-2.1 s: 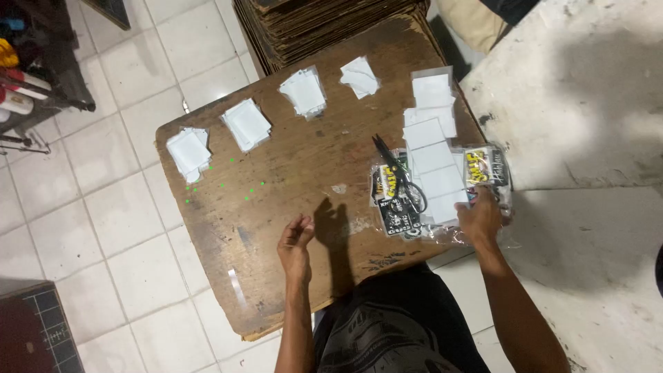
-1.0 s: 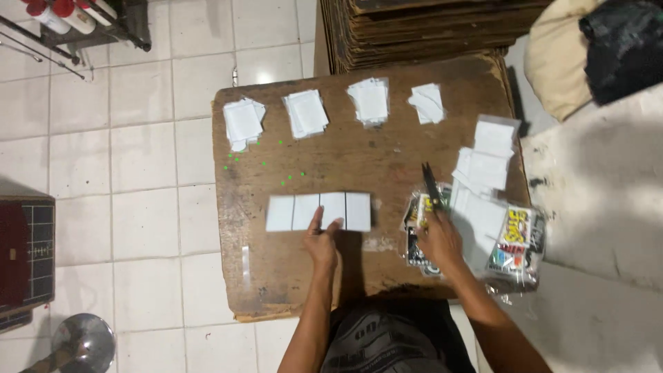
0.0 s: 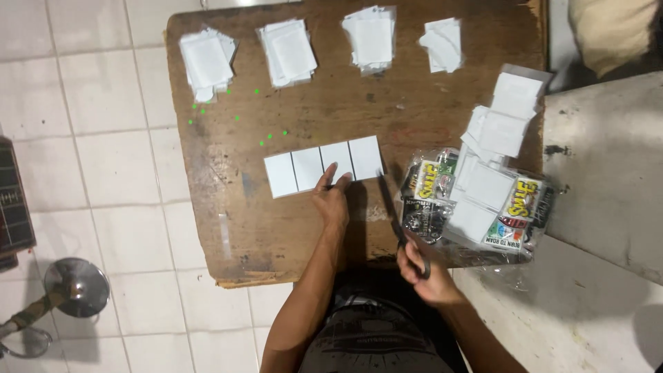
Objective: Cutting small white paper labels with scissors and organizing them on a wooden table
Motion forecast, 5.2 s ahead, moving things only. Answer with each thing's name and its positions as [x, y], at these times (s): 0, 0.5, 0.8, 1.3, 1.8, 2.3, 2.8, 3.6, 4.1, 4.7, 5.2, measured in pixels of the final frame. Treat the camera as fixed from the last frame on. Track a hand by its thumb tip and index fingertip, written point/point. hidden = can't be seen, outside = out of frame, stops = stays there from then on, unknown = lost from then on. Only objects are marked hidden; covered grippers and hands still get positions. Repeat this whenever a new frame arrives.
black scissors: [397, 226] [377, 223] [375, 220] [375, 219] [377, 220] [378, 211] [379, 200] [404, 146] [393, 234] [382, 217] [382, 219]
white four-label strip: [323, 166] [328, 158] [328, 158] [329, 160] [331, 163] [333, 165] [333, 166] [343, 161] [344, 152] stops
left hand: [349, 175]/[333, 165] [354, 167]/[341, 158] [355, 166]/[338, 158] [356, 169]/[338, 160] [358, 172]/[341, 163] [362, 174]/[344, 164] [363, 175]/[345, 165] [355, 173]/[340, 163] [356, 165]/[344, 155] [359, 166]/[346, 156] [361, 168]/[348, 158]
right hand: [410, 243]/[399, 228] [378, 229]/[369, 213] [378, 222]/[372, 208] [376, 222]/[371, 210] [374, 225]/[371, 214] [374, 216]/[372, 207] [372, 205]/[373, 193] [382, 171]/[404, 142] [394, 247]/[394, 227] [382, 226]/[381, 212] [380, 231]/[384, 213]

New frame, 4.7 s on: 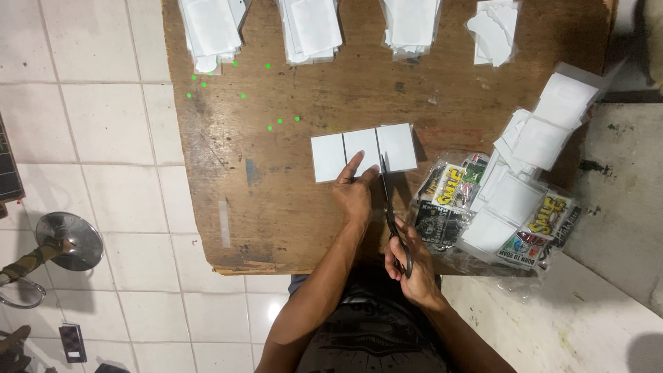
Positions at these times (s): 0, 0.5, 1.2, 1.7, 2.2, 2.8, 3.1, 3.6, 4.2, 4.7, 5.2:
black scissors: [391, 218] [391, 220] [393, 207] [398, 198] [415, 174] [416, 220] [392, 228] [390, 219] [390, 220] [391, 218] [393, 208]
white four-label strip: [363, 151] [363, 154] [363, 158] [357, 162] [360, 162] [376, 153] [377, 155] [377, 155] [375, 156] [368, 157] [365, 161]
left hand: [376, 168]/[362, 153] [378, 170]/[363, 155] [382, 175]/[363, 158] [387, 179]/[369, 162] [385, 175]/[371, 160] [371, 169]/[358, 155] [375, 171]/[361, 156] [376, 172]/[360, 157] [375, 172]/[361, 157] [378, 175]/[356, 159] [381, 177]/[361, 161]
right hand: [395, 239]/[393, 218] [391, 243]/[396, 219] [394, 230]/[396, 213] [395, 213]/[399, 197] [396, 193]/[417, 166] [418, 246]/[418, 216] [398, 254]/[396, 230] [395, 241]/[392, 221] [391, 244]/[393, 220] [391, 239]/[394, 220] [392, 230]/[395, 212]

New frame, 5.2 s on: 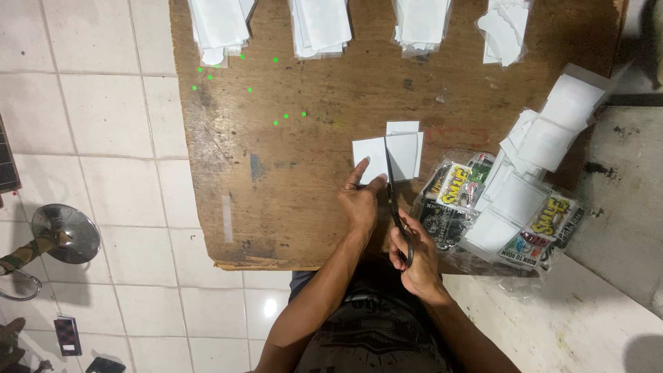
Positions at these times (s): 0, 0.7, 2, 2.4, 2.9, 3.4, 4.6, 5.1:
black scissors: [396, 207] [395, 192] [366, 216] stops
white four-label strip: [370, 160] [369, 159] [325, 214] [371, 195] [317, 160] [226, 149] [310, 132] [334, 96]
white paper label: [403, 126] [403, 126] [398, 159] [393, 191] [353, 134] [242, 133] [301, 97] [363, 88]
white paper label: [421, 151] [421, 151] [399, 166] [399, 207] [349, 180] [256, 156] [328, 20] [328, 20]
white paper label: [404, 156] [404, 156] [397, 158] [405, 187] [391, 179] [258, 32] [227, 16] [227, 16]
left hand: [386, 176]/[366, 159] [385, 175]/[362, 156] [344, 230]/[312, 203] [374, 216]/[375, 198] [338, 184]/[335, 174] [261, 168]/[251, 167] [304, 123]/[297, 121] [364, 115]/[353, 106]
right hand: [395, 228]/[399, 211] [392, 209]/[396, 191] [401, 158]/[401, 141] [391, 213]/[415, 155] [392, 190]/[419, 142] [270, 17]/outside [319, 86]/[317, 77] [367, 83]/[376, 66]

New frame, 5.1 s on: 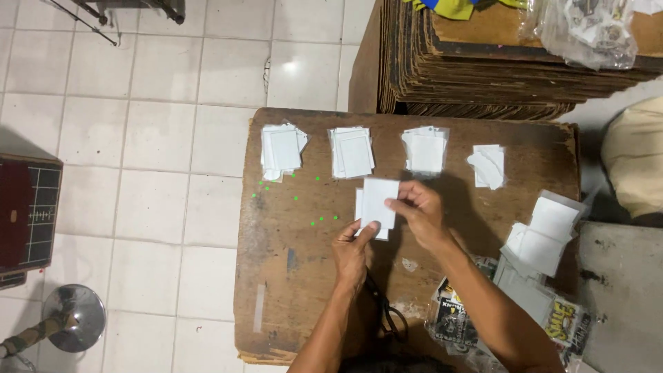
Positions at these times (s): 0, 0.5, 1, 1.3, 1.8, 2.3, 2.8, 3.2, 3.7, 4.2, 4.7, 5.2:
black scissors: [383, 306] [383, 306] [383, 306] [383, 306] [383, 306] [383, 306] [383, 306] [383, 306] [375, 308] [404, 331] [429, 337] [411, 243]
white four-label strip: [360, 210] [371, 209] [480, 169] stops
white paper label: [380, 203] [426, 153] stops
white two-label strip: hidden hidden [518, 287] [518, 287] [508, 314] [552, 321] [440, 271] [392, 249] [386, 237] [374, 237] [378, 252] [369, 303]
left hand: [381, 224]/[372, 216] [374, 228]/[367, 215] [393, 248]/[382, 228] [372, 265]/[366, 248] [387, 293]/[382, 276] [402, 324]/[398, 305] [437, 337]/[436, 310] [386, 268]/[372, 250] [382, 254]/[368, 238] [367, 252]/[358, 238] [364, 264]/[367, 247] [363, 286]/[377, 285]
right hand: [384, 202]/[390, 190] [407, 184]/[409, 178] [488, 176]/[496, 168] [529, 259]/[546, 257] [522, 312]/[539, 308] [579, 341]/[585, 342] [447, 296]/[451, 303] [405, 283]/[418, 273] [372, 339]/[374, 307] [401, 365]/[402, 338] [426, 358]/[427, 324] [398, 282]/[418, 238]

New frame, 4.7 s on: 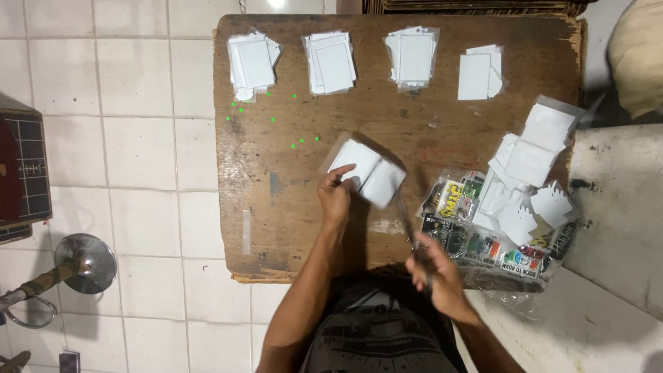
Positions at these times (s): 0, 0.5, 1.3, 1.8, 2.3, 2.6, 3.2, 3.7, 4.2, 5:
black scissors: [414, 243] [393, 150] [374, 160] [363, 154] [360, 228] [355, 218] [354, 213] [353, 199] [380, 206] [384, 181]
white two-label strip: [366, 171] [353, 212] [326, 196] [315, 182] [308, 179] [311, 179] [313, 182] [313, 188] [308, 174] [350, 192]
left hand: [352, 184]/[354, 167] [347, 196]/[361, 194] [351, 220]/[349, 200] [344, 186]/[328, 177] [341, 181]/[324, 174] [345, 182]/[328, 175] [346, 184]/[328, 177] [345, 190]/[326, 181] [353, 175]/[314, 160] [368, 207]/[361, 192]
right hand: [412, 264]/[414, 235] [382, 192]/[405, 147] [359, 190]/[382, 159] [356, 178]/[376, 153] [372, 238]/[370, 227] [363, 232]/[365, 221] [361, 230]/[366, 218] [358, 213]/[363, 201] [395, 216]/[390, 200] [372, 208]/[399, 177]

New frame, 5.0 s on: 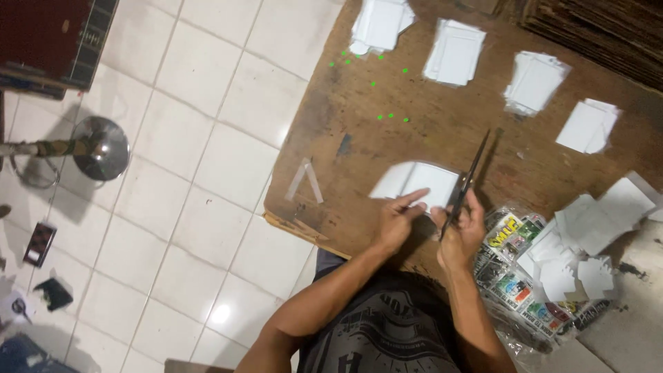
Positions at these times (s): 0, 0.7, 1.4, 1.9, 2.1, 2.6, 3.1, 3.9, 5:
black scissors: [464, 186] [436, 244] [429, 219] [430, 214] [432, 210] [435, 202] [503, 208] stops
white two-label strip: [416, 184] [432, 159] [433, 159] [431, 164] [431, 166] [426, 166] [401, 122] [381, 18] [387, 24]
white bordered label: hidden hidden hidden hidden hidden [452, 175] [452, 175] [446, 180] [456, 59]
left hand: [428, 205]/[428, 189] [424, 175]/[412, 160] [425, 176]/[414, 162] [426, 182]/[410, 165] [426, 185]/[411, 167] [431, 186]/[415, 168] [402, 152]/[401, 128] [395, 41]/[345, 19] [409, 155]/[394, 120]
right hand: [433, 207]/[469, 190] [439, 258]/[432, 242] [425, 237]/[427, 224] [423, 234]/[429, 221] [425, 230]/[431, 218] [428, 218]/[434, 207] [471, 218]/[497, 214] [439, 194]/[475, 176] [549, 270]/[582, 283]

